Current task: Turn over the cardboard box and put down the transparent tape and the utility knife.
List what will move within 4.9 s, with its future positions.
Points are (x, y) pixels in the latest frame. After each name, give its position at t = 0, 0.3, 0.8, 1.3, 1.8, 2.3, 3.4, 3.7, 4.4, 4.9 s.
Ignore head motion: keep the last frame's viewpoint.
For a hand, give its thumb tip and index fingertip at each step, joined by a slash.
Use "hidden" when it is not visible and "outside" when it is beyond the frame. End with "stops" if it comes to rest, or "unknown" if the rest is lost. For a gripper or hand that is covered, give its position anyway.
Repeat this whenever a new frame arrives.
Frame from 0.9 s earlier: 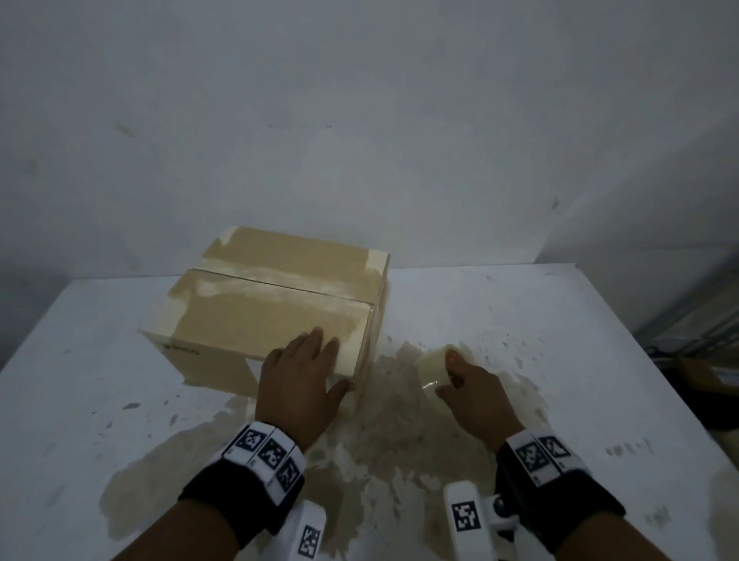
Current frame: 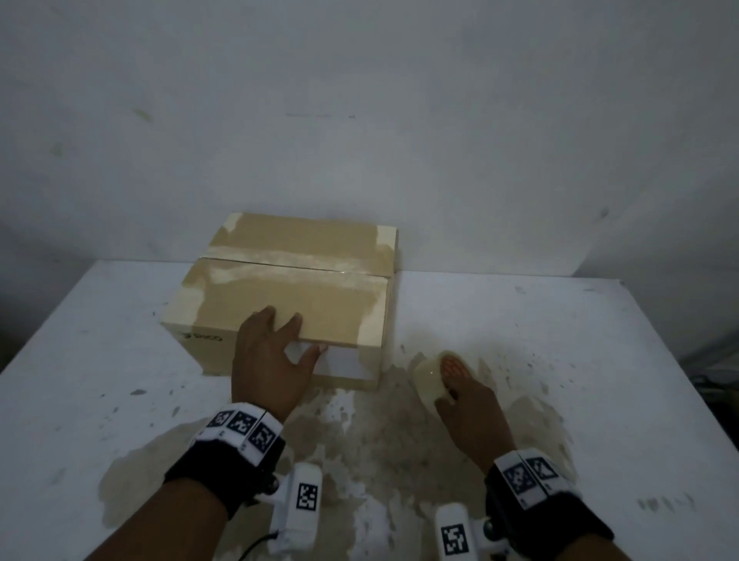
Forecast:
brown cardboard box: (291, 296) (289, 286) stops
roll of transparent tape: (439, 378) (449, 364) (456, 361) (459, 312) stops
light green utility knife: hidden hidden hidden hidden (504, 445) (504, 445) (515, 454) (483, 433) (417, 331) (410, 317)
left hand: (318, 347)/(295, 320) (323, 327)/(297, 305) (330, 322)/(304, 302) (343, 331)/(340, 318) (335, 329)/(339, 317) (343, 333)/(342, 316) (347, 339)/(350, 309) (346, 342)/(350, 310) (343, 338)/(347, 325) (345, 321)/(349, 325)
right hand: (439, 392)/(443, 361) (443, 381)/(447, 358) (448, 375)/(451, 350) (453, 329)/(446, 311) (451, 321)/(445, 305) (498, 360)/(494, 350) (489, 454)/(511, 445) (463, 433)/(466, 424) (405, 349)/(419, 341) (401, 335)/(420, 330)

